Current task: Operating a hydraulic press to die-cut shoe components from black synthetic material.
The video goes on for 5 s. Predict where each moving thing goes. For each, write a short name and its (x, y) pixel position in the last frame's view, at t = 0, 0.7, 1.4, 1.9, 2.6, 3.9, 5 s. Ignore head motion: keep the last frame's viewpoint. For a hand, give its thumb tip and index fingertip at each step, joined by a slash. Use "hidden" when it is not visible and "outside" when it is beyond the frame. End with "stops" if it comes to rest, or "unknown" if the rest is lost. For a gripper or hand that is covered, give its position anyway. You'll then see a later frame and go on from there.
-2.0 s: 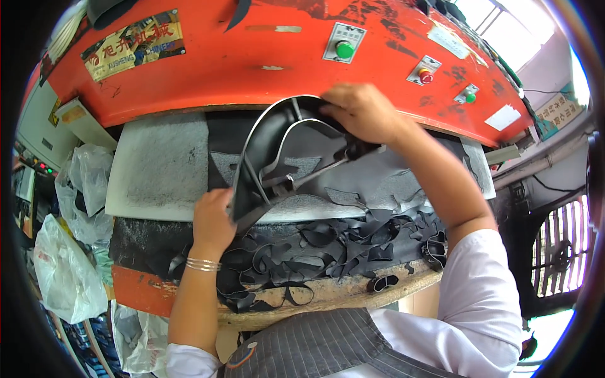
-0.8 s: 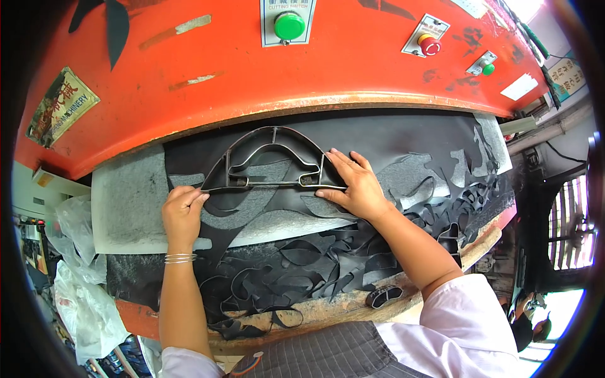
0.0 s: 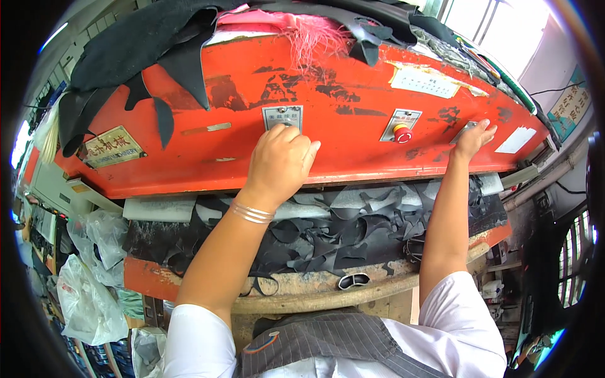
large arched steel cutting die: hidden hidden (261, 171) (263, 163) (337, 158) hidden (356, 160)
left hand: (314, 145)/(303, 152) (262, 300)/(257, 302) (193, 181)/(198, 179) (244, 184)/(266, 177) (323, 184)/(317, 175) (298, 128)/(289, 141) (350, 254)/(345, 254)
right hand: (485, 119)/(494, 128) (232, 269)/(232, 235) (289, 187)/(282, 155) (271, 244)/(287, 176) (365, 179)/(352, 159) (470, 109)/(483, 109) (341, 187)/(333, 183)

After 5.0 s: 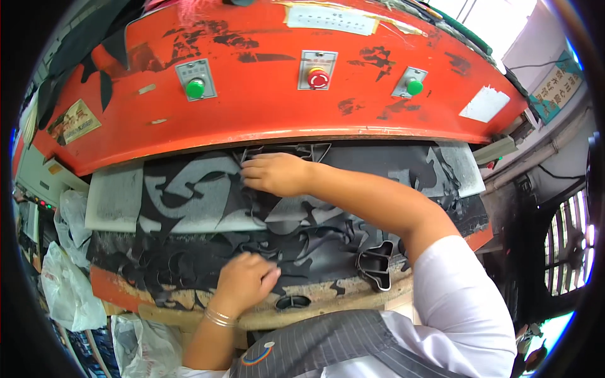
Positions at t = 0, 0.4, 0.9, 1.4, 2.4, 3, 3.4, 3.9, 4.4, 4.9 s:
large arched steel cutting die: (286, 155) (290, 130) (314, 134) (308, 137) (312, 143) (315, 143) (316, 143) (318, 143) (322, 148) (359, 256)
left hand: (273, 271)/(268, 270) (268, 200)/(265, 184) (263, 168)/(257, 158) (258, 155)/(254, 149) (235, 143)/(230, 142) (313, 263)/(300, 267) (358, 299)/(351, 291) (364, 293)/(355, 292) (279, 200)/(278, 199) (377, 265)/(356, 255)
right hand: (265, 189)/(256, 185) (271, 128)/(267, 124) (340, 118)/(341, 118) (342, 147)/(346, 124) (363, 148)/(375, 124) (385, 162)/(387, 161) (335, 243)/(336, 236) (342, 159)/(356, 137) (348, 168)/(353, 146) (395, 251)/(393, 240)

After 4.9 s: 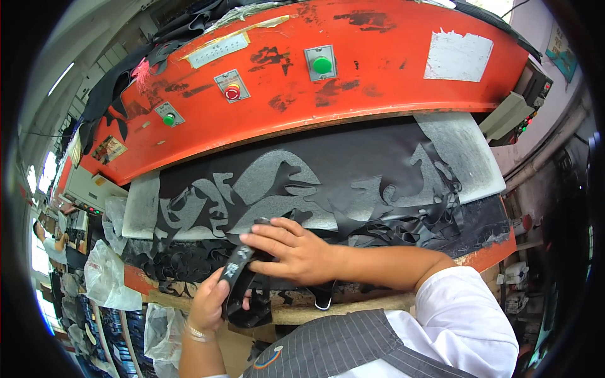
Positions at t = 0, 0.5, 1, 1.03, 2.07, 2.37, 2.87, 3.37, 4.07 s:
large arched steel cutting die: (246, 274) (213, 287) (213, 354) (210, 367) hidden hidden (424, 245) (364, 157) (340, 152)
curved black cut shoe pieces: (253, 310) (239, 297) outside outside outside hidden hidden hidden hidden
left hand: (222, 281)/(242, 272) (254, 331)/(240, 293) (203, 371)/(219, 368) outside/(221, 377) outside outside (284, 265)/(283, 260) (329, 194)/(324, 182) (326, 193)/(320, 186)
right hand: (274, 278)/(258, 267) (262, 335)/(239, 314) outside outside (395, 310)/(396, 286) (417, 307)/(419, 286) (417, 280)/(426, 264) (357, 196)/(360, 181) (316, 167)/(308, 159)

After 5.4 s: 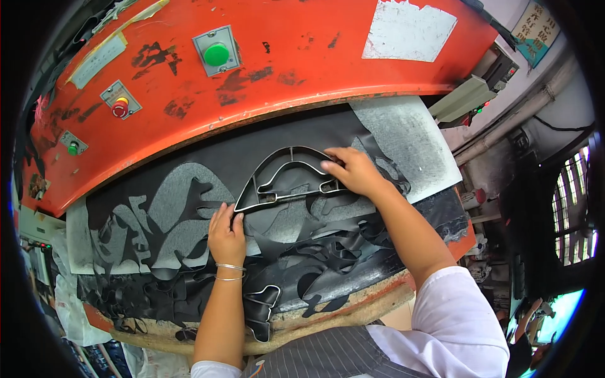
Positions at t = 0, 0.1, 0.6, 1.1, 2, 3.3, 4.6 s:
large arched steel cutting die: (289, 178) (291, 178) (296, 181) (302, 172) (299, 176) (298, 175) (292, 176)
left hand: (238, 216)/(231, 206) (236, 217)/(230, 209) (235, 226)/(230, 219) (269, 200)/(277, 189) (205, 225)/(191, 205) (241, 221)/(237, 216) (238, 224)/(233, 220)
right hand: (326, 170)/(329, 155) (339, 191)/(340, 161) (356, 197)/(353, 172) (359, 195)/(354, 177) (358, 194)/(357, 182) (358, 183)/(353, 164) (361, 185)/(353, 162)

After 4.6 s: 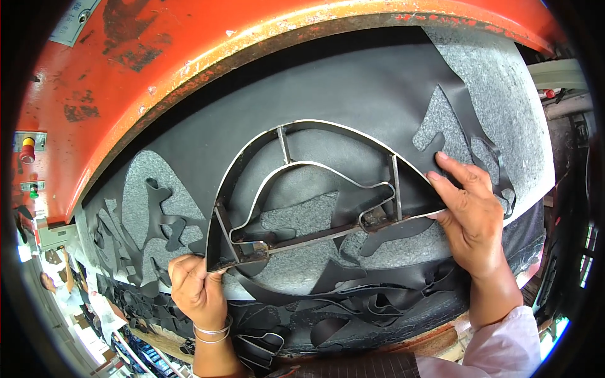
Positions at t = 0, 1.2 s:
right hand: (433, 216)/(431, 178) (425, 204)/(425, 173)

